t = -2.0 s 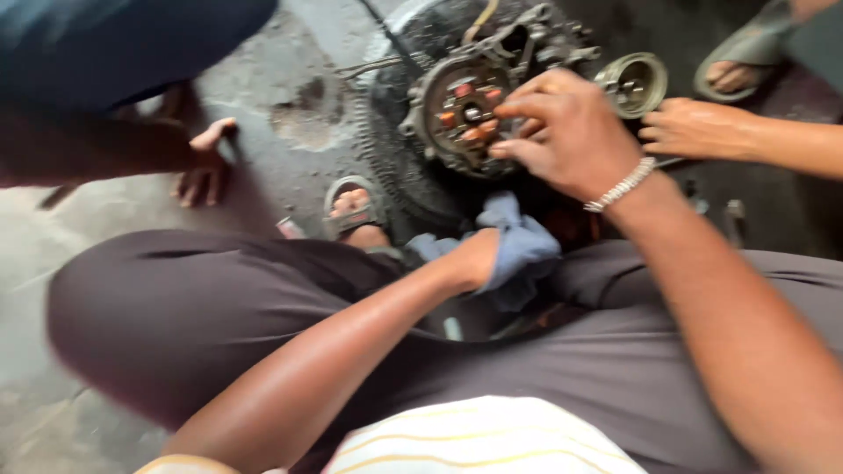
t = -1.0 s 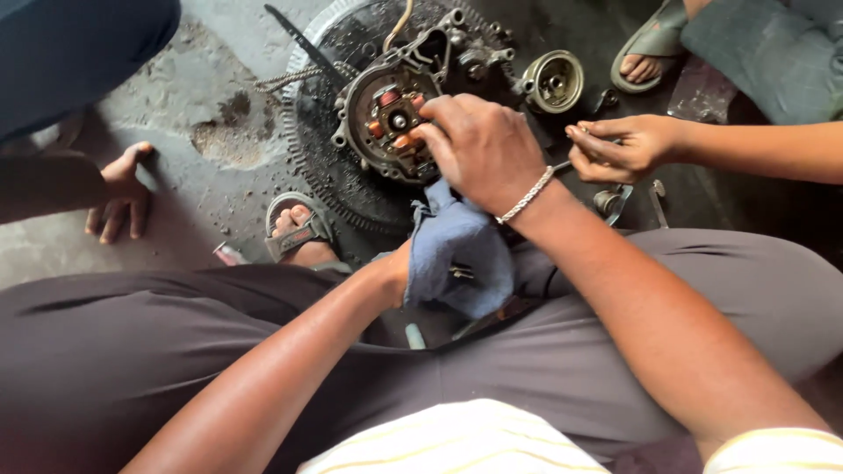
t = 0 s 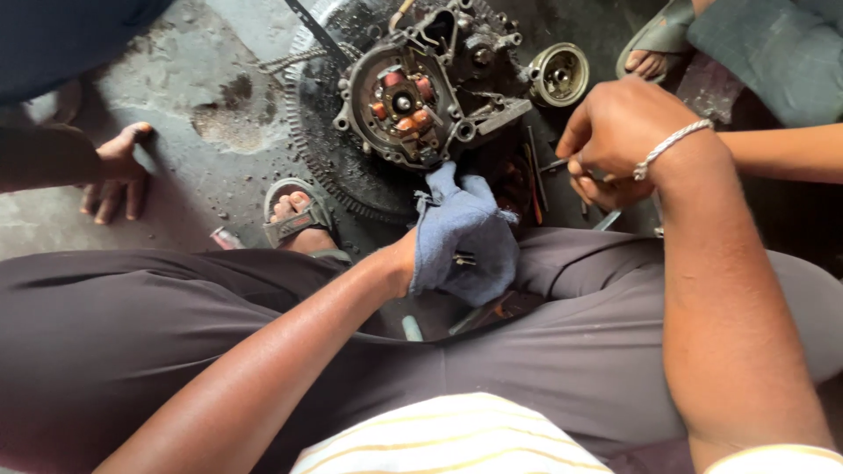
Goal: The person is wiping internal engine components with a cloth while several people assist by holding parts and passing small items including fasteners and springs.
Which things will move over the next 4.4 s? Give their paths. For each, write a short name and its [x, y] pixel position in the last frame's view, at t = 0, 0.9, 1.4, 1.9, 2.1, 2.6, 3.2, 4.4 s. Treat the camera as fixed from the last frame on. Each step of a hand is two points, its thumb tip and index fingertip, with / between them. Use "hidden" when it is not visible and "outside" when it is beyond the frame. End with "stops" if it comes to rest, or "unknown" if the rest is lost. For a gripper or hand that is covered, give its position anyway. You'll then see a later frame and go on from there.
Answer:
blue cloth rag: [464, 240] [467, 228] [453, 221] [452, 220] [453, 218] [471, 223] [490, 242] [492, 247]
short socket-head bolt: [462, 257] [478, 245] [480, 228] [477, 230] [478, 229] hidden hidden hidden
short socket-head bolt: [466, 262] [484, 251] [488, 237] [491, 220] [485, 216] [496, 239] hidden hidden
dark metal bolt: hidden [547, 163] [513, 191] hidden hidden hidden hidden [531, 198]
left hand: [491, 252]/[485, 261] [488, 236]/[507, 196] [508, 249]/[514, 194] [495, 241]/[499, 197] [484, 202]/[499, 196] [517, 267]/[526, 209] [508, 247]/[510, 261] [503, 247]/[494, 270]
right hand: [582, 162]/[570, 149] [563, 165]/[525, 149] [496, 241]/[481, 215] [504, 225]/[488, 219] [497, 215]/[487, 215] [510, 244]/[498, 228] [535, 234]/[531, 222] [530, 224]/[523, 206]

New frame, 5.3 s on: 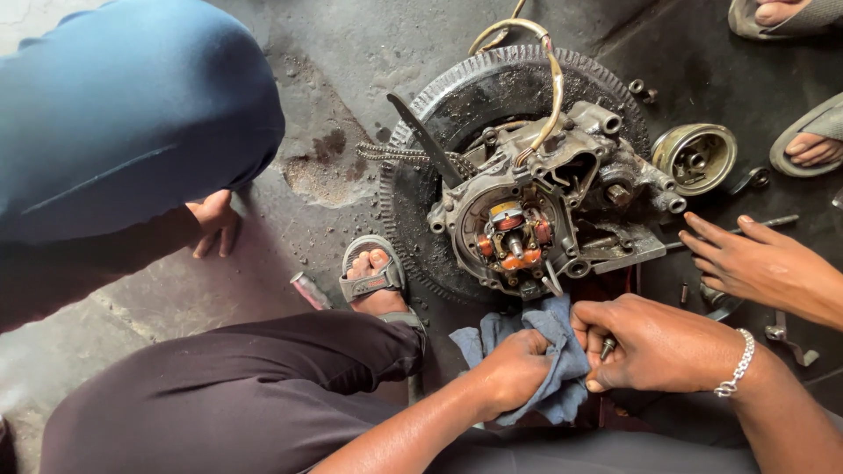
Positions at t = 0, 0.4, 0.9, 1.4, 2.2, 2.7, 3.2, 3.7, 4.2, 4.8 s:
blue cloth rag: [553, 359] [546, 352] [539, 353] [538, 365] [521, 359] [516, 368] [532, 359] stops
short socket-head bolt: hidden hidden hidden [544, 374] [534, 390] [545, 387] [557, 385] stops
short socket-head bolt: hidden hidden hidden [552, 388] [568, 400] [530, 437] outside outside outside outside
dark metal bolt: [607, 348] [598, 350] [604, 378] [611, 413] [611, 428] hidden hidden hidden hidden hidden
left hand: [581, 362]/[577, 375] [575, 353]/[577, 359] [556, 334]/[577, 364] [538, 326]/[587, 351] [523, 324]/[579, 358] [530, 343]/[576, 372] [531, 322]/[585, 357] [531, 328]/[584, 359] stops
right hand: [585, 384]/[585, 349] [575, 385]/[574, 351] [589, 392]/[576, 351] [611, 436]/[575, 387] [556, 470]/[533, 418] [546, 452]/[549, 443] outside outside outside outside

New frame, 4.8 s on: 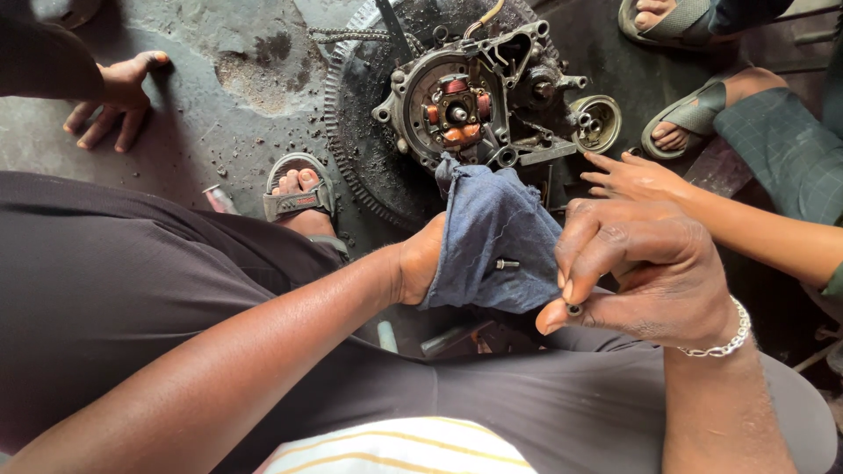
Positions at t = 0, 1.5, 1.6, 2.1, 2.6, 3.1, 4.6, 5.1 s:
blue cloth rag: [491, 237] [503, 248] [504, 249] [504, 247] [489, 237] [497, 249] [499, 266] [506, 261]
short socket-head bolt: [507, 265] [500, 273] [500, 277] [500, 273] [485, 258] hidden hidden hidden
short socket-head bolt: [574, 309] [729, 130] [711, 139] [664, 141] [606, 144] [533, 148] hidden hidden
left hand: [495, 204]/[535, 237] [502, 233]/[526, 250] [502, 228]/[527, 249] [504, 230]/[524, 247] [491, 197]/[520, 231] [497, 266]/[498, 268] [522, 301]/[516, 291] [508, 301]/[501, 298]
right hand: [547, 332]/[581, 302] [711, 132]/[731, 138] [693, 139]/[714, 145] [681, 137]/[678, 120] [543, 214]/[533, 199] [544, 161]/[544, 141] [463, 130]/[447, 73] [525, 165]/[513, 148]

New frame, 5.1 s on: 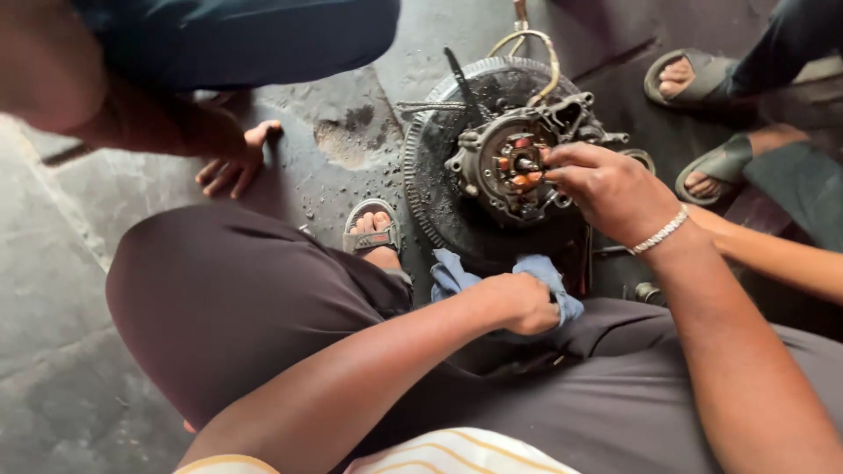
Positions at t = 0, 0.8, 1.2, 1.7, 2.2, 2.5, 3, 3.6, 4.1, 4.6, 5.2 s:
blue cloth rag: [547, 284] [529, 294] [524, 297] [505, 295] [512, 301] [508, 303] [500, 303] [516, 306] [520, 305] stops
left hand: [552, 320]/[544, 321] [530, 314]/[509, 307] [531, 312]/[515, 307] [493, 311]/[486, 309] [505, 316]/[492, 315] [495, 320]/[489, 317] [483, 321]/[480, 315] [508, 322]/[495, 317] [515, 323]/[493, 316] [524, 324]/[503, 318] [516, 324]/[495, 318]
right hand: [559, 190]/[548, 177] [544, 186]/[540, 180] [545, 189]/[555, 186] [549, 162]/[557, 164] [544, 201]/[553, 200] [528, 208]/[541, 190] [556, 182]/[569, 172] [542, 194]/[559, 181] [553, 181]/[566, 174] [537, 190]/[540, 188] [558, 182]/[567, 182]

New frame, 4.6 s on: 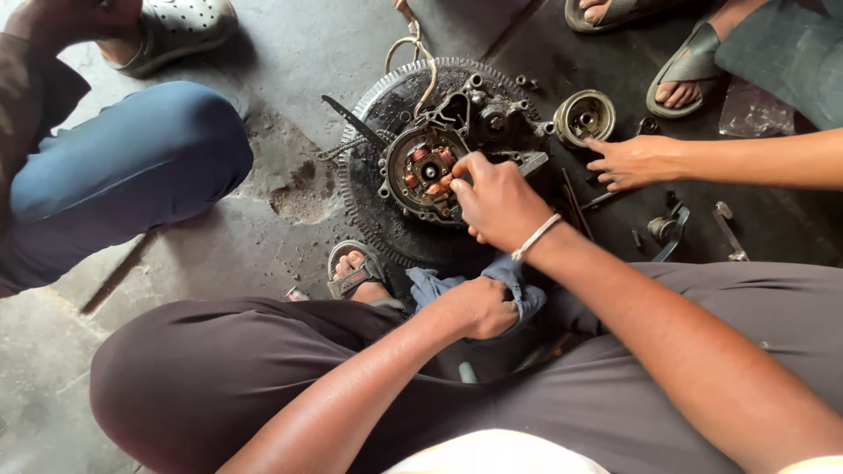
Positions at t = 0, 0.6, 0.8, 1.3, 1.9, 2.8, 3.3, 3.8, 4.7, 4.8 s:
blue cloth rag: [514, 286] [511, 283] [511, 277] [517, 276] [523, 274] [522, 275] [522, 275] [524, 263] [464, 204] [455, 206]
steel Allen key: [464, 147] [468, 144] [464, 144] [460, 142] hidden hidden hidden [486, 187] [516, 201] [513, 200]
short socket-head bolt: hidden hidden hidden hidden hidden hidden hidden [523, 275] [486, 209] [483, 209]
left hand: [516, 308]/[501, 306] [510, 310]/[495, 309] [517, 304]/[498, 300] [519, 308]/[507, 309] [528, 305]/[519, 307] [530, 306]/[523, 308] [531, 300]/[513, 301] [491, 235]/[508, 232] [467, 211]/[473, 193] [466, 211]/[469, 191]
right hand: [454, 185]/[461, 178] [465, 171]/[476, 166] [455, 190]/[475, 184] [449, 179]/[458, 169] [478, 207]/[455, 195] [458, 200]/[452, 188] [449, 186]/[458, 177] [494, 149]/[499, 144] [550, 167]/[558, 152] [549, 166]/[555, 153]

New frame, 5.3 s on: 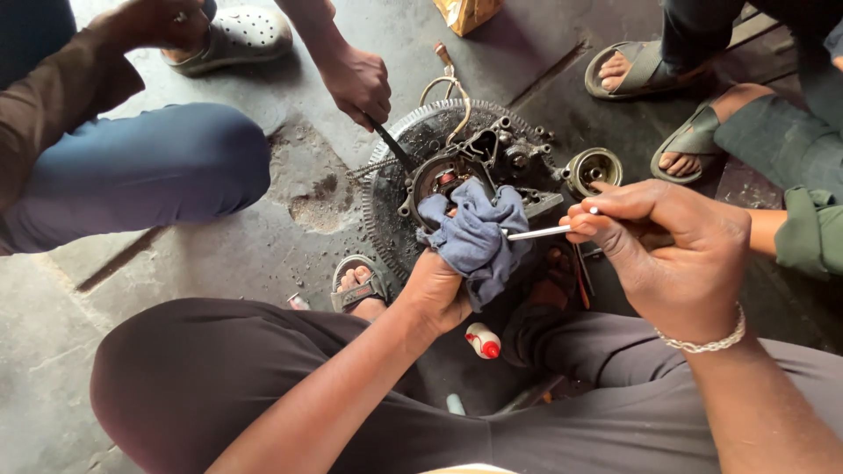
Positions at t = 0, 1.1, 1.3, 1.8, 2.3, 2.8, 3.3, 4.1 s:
blue cloth rag: [474, 237] [457, 230] [451, 226] [462, 218] [408, 306] [410, 296] [412, 298] [438, 313]
steel Allen key: [543, 233] [519, 234] [517, 216] [540, 186] [501, 169] [482, 175] [476, 169] [479, 168]
short socket-head bolt: [504, 234] hidden hidden [509, 191] [470, 170] [466, 177] [466, 170] hidden
left hand: [489, 236]/[493, 225] [479, 231]/[481, 220] [476, 224]/[474, 209] [467, 227]/[471, 208] [489, 344]/[482, 334] [485, 337]/[484, 335] [484, 337]/[482, 335] [464, 207]/[445, 182]
right hand: [589, 214]/[596, 206] [554, 238]/[565, 229] [556, 204]/[561, 208] [573, 162]/[571, 169] [525, 156]/[535, 163] [496, 167]/[508, 166] [490, 160]/[495, 155] [489, 156]/[500, 148]

